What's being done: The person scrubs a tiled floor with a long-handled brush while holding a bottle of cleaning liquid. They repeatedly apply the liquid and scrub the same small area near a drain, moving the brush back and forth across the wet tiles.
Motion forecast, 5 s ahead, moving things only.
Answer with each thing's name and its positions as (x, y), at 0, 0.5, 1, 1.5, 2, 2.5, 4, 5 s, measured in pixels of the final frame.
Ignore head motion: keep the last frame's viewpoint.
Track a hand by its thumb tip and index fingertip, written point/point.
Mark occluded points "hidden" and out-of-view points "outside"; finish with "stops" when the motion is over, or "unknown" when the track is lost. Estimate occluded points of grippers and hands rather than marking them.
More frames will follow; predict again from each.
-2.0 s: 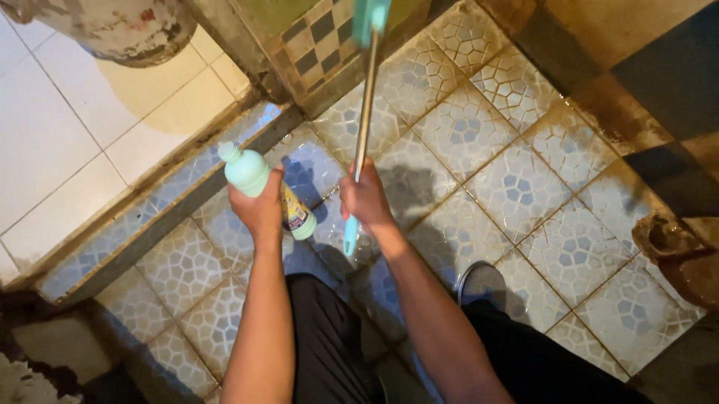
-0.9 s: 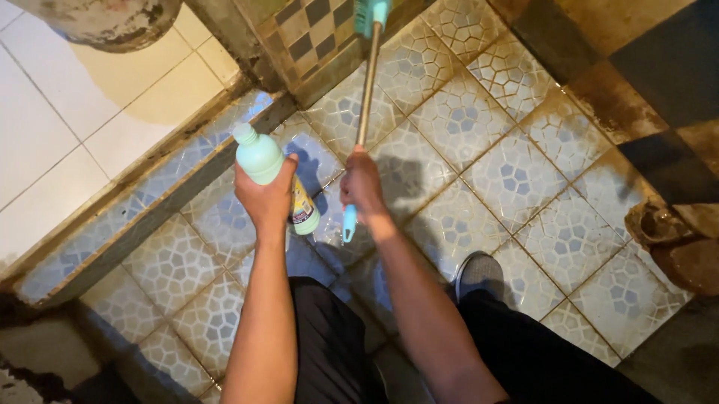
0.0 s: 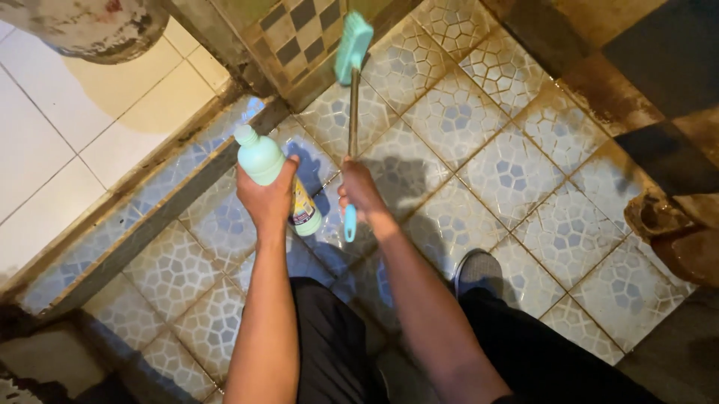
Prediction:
mint green cleaner bottle: (274, 180) (273, 177) (280, 178) (268, 175) (249, 187) (254, 180) (248, 187) (254, 191)
long-handled turquoise scrub brush: (354, 118) (370, 90) (366, 97) (360, 111) (342, 128) (336, 131) (329, 130) (326, 160)
left hand: (296, 157)/(259, 153) (298, 160)/(262, 155) (302, 156)/(267, 151) (291, 156)/(254, 152) (270, 165)/(233, 161) (274, 164)/(238, 160) (270, 169)/(233, 166) (276, 170)/(241, 167)
right hand: (350, 155)/(339, 169) (362, 134)/(351, 152) (357, 137)/(347, 153) (351, 149)/(341, 166) (340, 174)/(333, 187) (329, 182)/(325, 199) (319, 199)/(320, 208) (324, 216)/(327, 217)

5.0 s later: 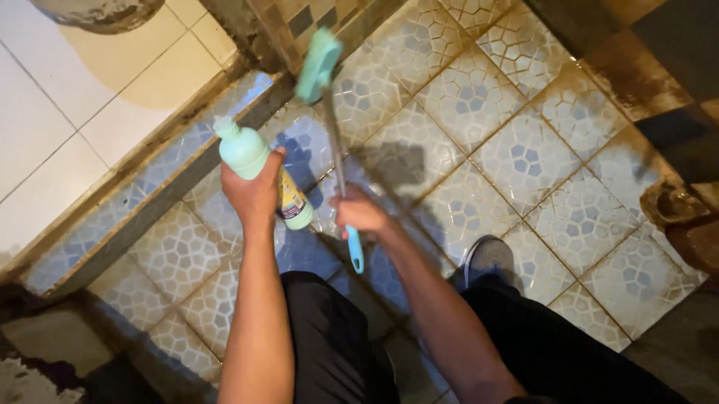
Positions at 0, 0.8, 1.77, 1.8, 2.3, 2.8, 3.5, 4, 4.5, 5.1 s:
mint green cleaner bottle: (261, 172) (293, 147) (297, 152) (298, 153) (296, 149) (297, 151) (303, 151) (293, 153) (288, 152) (294, 154)
long-handled turquoise scrub brush: (335, 140) (391, 125) (503, 90) (490, 94) (465, 105) (442, 130) (472, 95) (457, 80) (473, 78) (475, 88)
left hand: (284, 149)/(247, 147) (320, 134)/(278, 127) (323, 141)/(285, 129) (324, 141)/(286, 128) (324, 139)/(286, 128) (326, 139)/(286, 127) (329, 137)/(290, 124) (319, 139)/(279, 127) (318, 142)/(276, 127) (322, 142)/(284, 129)
right hand: (332, 199)/(335, 200) (421, 183)/(431, 161) (521, 132)/(539, 144) (512, 142)/(530, 152) (502, 152)/(517, 156) (487, 159)/(503, 166) (506, 118)/(526, 131) (485, 119)/(502, 128) (508, 112)/(526, 122) (502, 138)/(509, 150)

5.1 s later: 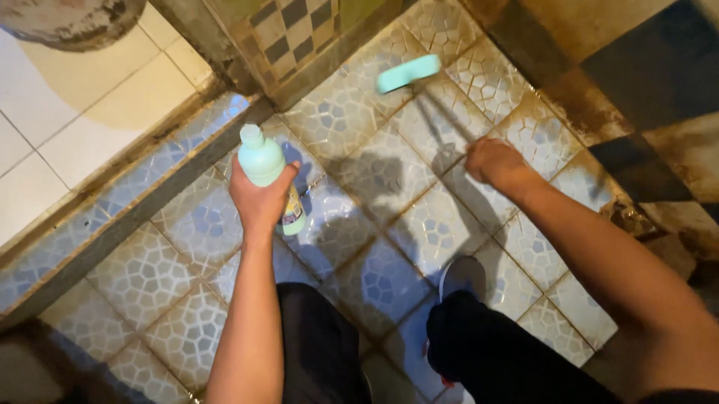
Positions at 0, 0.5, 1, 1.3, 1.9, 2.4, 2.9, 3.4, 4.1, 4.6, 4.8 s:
mint green cleaner bottle: (270, 176) (273, 176) (280, 173) (295, 168) (313, 169) (334, 162) (345, 166) (360, 165) (367, 165) stops
long-handled turquoise scrub brush: (446, 114) (433, 138) (431, 157) (481, 114) (511, 134) (511, 146) (557, 153) (570, 158) (556, 152) (509, 156) (503, 186)
left hand: (298, 164)/(259, 151) (302, 165)/(267, 153) (308, 165)/(273, 152) (323, 163)/(287, 145) (342, 161)/(306, 143) (362, 160)/(328, 139) (374, 160)/(344, 141) (386, 160)/(360, 146) (397, 165)/(367, 146) stops
right hand: (471, 162)/(478, 172) (473, 174)/(485, 183) (472, 190)/(484, 197) (504, 158)/(520, 165) (533, 177)/(540, 184) (534, 195)/(546, 207) (565, 189)/(587, 195) (598, 224)/(604, 188) (573, 210)/(570, 177) (537, 222)/(528, 201) (524, 252)/(517, 235)

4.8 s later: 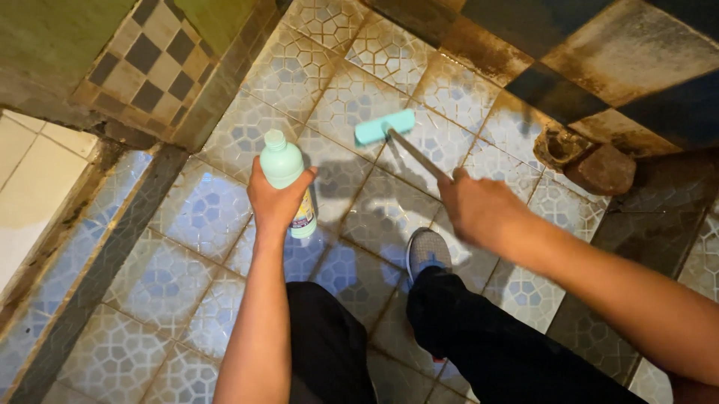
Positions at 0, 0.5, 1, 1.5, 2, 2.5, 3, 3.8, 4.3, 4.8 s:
mint green cleaner bottle: (288, 181) (277, 184) (262, 191) (243, 199) (218, 210) (208, 221) (199, 218) (194, 223) (207, 216) (207, 226)
long-handled turquoise scrub brush: (420, 157) (397, 141) (374, 127) (362, 133) (357, 144) (362, 135) (358, 83) (390, 85) (380, 53) (337, 67)
left hand: (314, 173)/(281, 161) (304, 173)/(268, 161) (289, 178)/(250, 166) (271, 187)/(231, 177) (247, 196)/(210, 191) (233, 202)/(195, 197) (229, 205)/(189, 201) (222, 209)/(179, 203) (235, 203)/(194, 195) (232, 206)/(194, 199)
right hand: (457, 214)/(451, 199) (426, 177)/(420, 160) (391, 154)/(404, 165) (375, 159)/(388, 162) (384, 197)/(382, 171) (384, 162)/(381, 144) (376, 109)/(388, 119) (407, 135)/(407, 110) (406, 112)/(403, 86) (381, 120)/(366, 89)

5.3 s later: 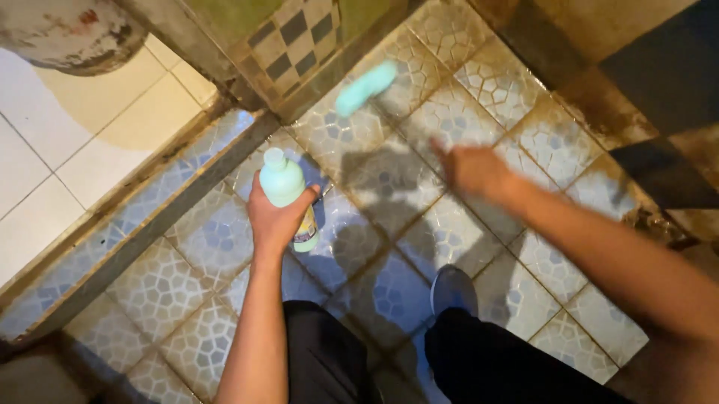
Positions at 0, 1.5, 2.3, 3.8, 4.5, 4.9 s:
mint green cleaner bottle: (289, 198) (243, 201) (267, 201) (513, 281) (408, 71) (508, 213)
long-handled turquoise scrub brush: (406, 125) (386, 127) (453, 123) (607, 180) (436, 330) (528, 272)
left hand: (318, 187)/(284, 174) (271, 185)/(227, 175) (296, 189)/(250, 176) (559, 290)/(507, 244) (434, 146)/(436, 72) (525, 277)/(522, 202)
right hand: (446, 169)/(439, 149) (402, 175)/(401, 161) (478, 172)/(474, 147) (609, 252)/(615, 208) outside/(420, 383) (486, 327)/(508, 317)

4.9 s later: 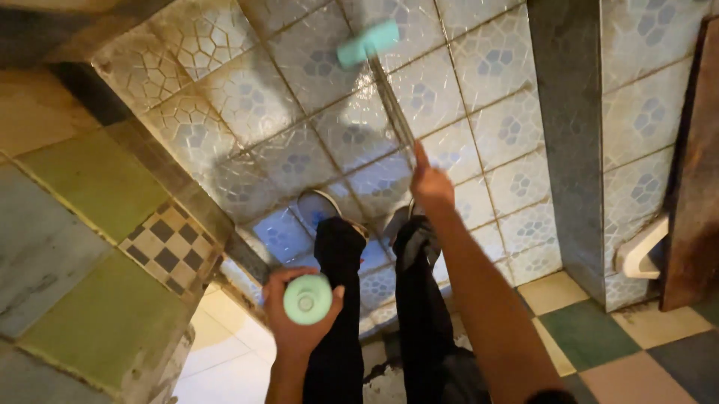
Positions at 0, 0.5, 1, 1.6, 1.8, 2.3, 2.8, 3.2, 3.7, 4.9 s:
mint green cleaner bottle: (308, 300) (408, 266) (451, 243) (400, 226) (391, 222) (368, 242) (342, 262) (287, 237) (338, 194) (404, 180)
long-handled turquoise scrub brush: (393, 109) (515, 218) (512, 224) (523, 156) (521, 153) (479, 167) (466, 177) (464, 153) (430, 15) (510, 94)
left hand: (341, 289)/(306, 277) (438, 281)/(400, 255) (509, 234)/(449, 217) (450, 200)/(400, 201) (433, 189)/(387, 196) (404, 208)/(364, 216) (378, 225)/(338, 233) (311, 203)/(283, 209) (365, 180)/(324, 175) (436, 185)/(403, 166)
right hand: (416, 171)/(420, 142) (519, 267)/(523, 243) (488, 250)/(504, 243) (511, 211)/(520, 189) (507, 212)/(518, 189) (473, 230)/(484, 200) (470, 229)/(475, 209) (472, 210)/(476, 189) (466, 93)/(460, 61) (537, 163)/(533, 164)

